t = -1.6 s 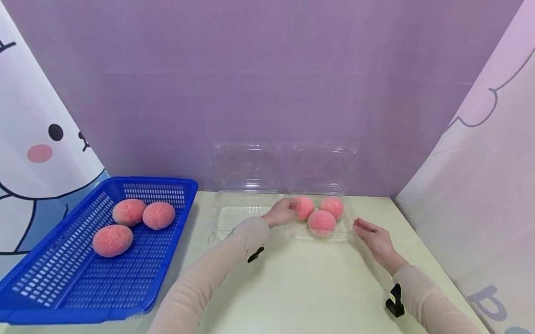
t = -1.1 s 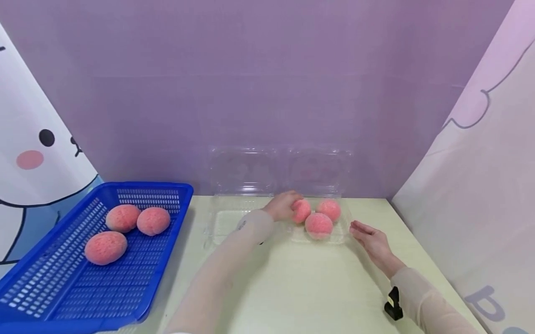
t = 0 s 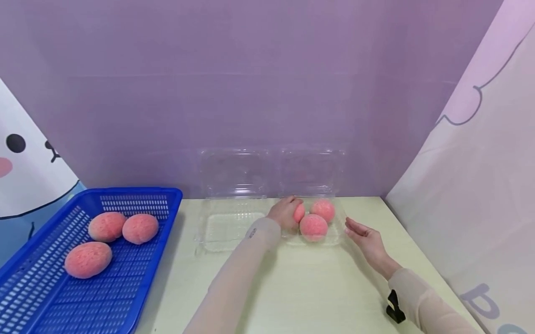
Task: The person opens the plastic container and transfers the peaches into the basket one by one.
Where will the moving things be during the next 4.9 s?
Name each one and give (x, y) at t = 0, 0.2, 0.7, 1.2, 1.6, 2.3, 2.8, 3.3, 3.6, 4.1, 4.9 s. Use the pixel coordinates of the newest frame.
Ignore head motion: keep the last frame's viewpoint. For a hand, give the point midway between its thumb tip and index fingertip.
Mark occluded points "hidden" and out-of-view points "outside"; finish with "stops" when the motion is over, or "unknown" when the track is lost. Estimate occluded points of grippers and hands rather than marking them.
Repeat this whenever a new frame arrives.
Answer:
pink peach: (296, 213) (295, 214) (296, 214) (297, 213) (296, 213) (298, 210) (288, 207) (277, 219) (260, 222) (220, 224) (153, 234)
left hand: (299, 214) (298, 214) (298, 215) (298, 215) (298, 214) (302, 210) (291, 210) (279, 221) (264, 223) (224, 225) (160, 234)

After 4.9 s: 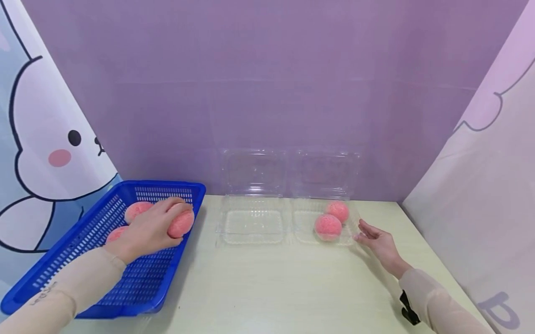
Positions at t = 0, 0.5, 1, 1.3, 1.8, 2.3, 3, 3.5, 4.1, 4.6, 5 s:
pink peach: (180, 223) (159, 228) (160, 240) (161, 241) (161, 238) (162, 237) (157, 238) stops
left hand: (186, 223) (165, 228) (165, 237) (166, 239) (165, 235) (165, 233) (169, 229) (198, 215) (272, 233) (308, 223) (335, 225)

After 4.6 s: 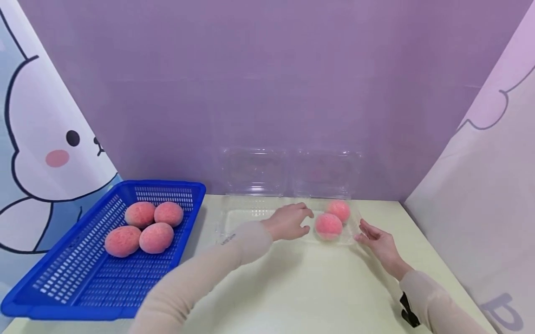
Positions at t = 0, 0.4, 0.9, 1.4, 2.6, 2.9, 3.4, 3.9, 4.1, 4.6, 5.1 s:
pink peach: (329, 226) (331, 227) (328, 226) (325, 222) (321, 219) (319, 219) (313, 215) (295, 216) (286, 220) (256, 218) (216, 223)
left hand: (310, 223) (337, 224) (335, 223) (331, 219) (326, 218) (323, 218) (317, 216) (297, 219) (289, 222) (260, 221) (221, 224)

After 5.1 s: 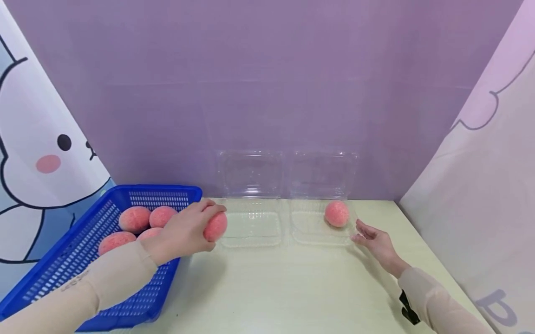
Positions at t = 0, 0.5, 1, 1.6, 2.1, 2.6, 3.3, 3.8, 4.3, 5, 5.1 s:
pink peach: (213, 225) (156, 231) (119, 255) (105, 274) (108, 276) stops
left hand: (218, 227) (164, 228) (128, 255) (112, 270) (113, 276) (114, 276) (115, 278) (113, 279) (113, 276) stops

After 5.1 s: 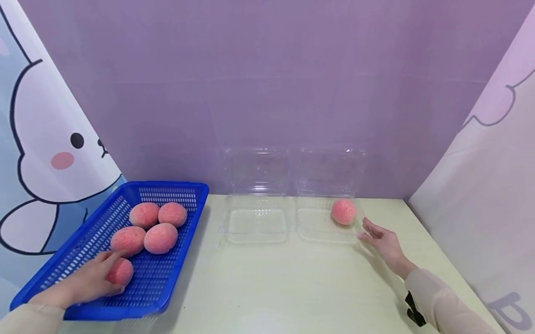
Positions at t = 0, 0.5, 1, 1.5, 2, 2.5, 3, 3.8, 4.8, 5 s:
left hand: (124, 268) (150, 256) (241, 240) (297, 229) (329, 222) (352, 214) (350, 216) (351, 219) (344, 219) (344, 220)

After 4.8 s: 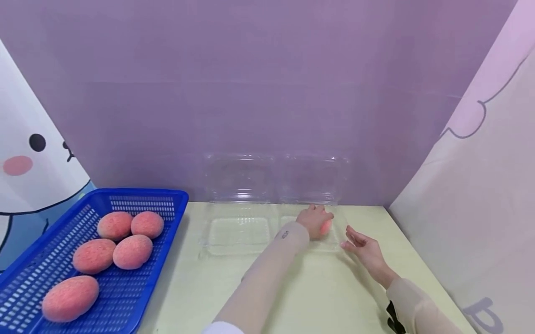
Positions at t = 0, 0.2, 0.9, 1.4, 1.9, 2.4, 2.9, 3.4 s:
pink peach: (323, 225) (322, 225) (317, 222) (311, 222) (290, 227) (248, 232) (187, 239) (146, 247)
left hand: (328, 226) (328, 227) (320, 228) (314, 228) (294, 234) (253, 239) (195, 241) (155, 249)

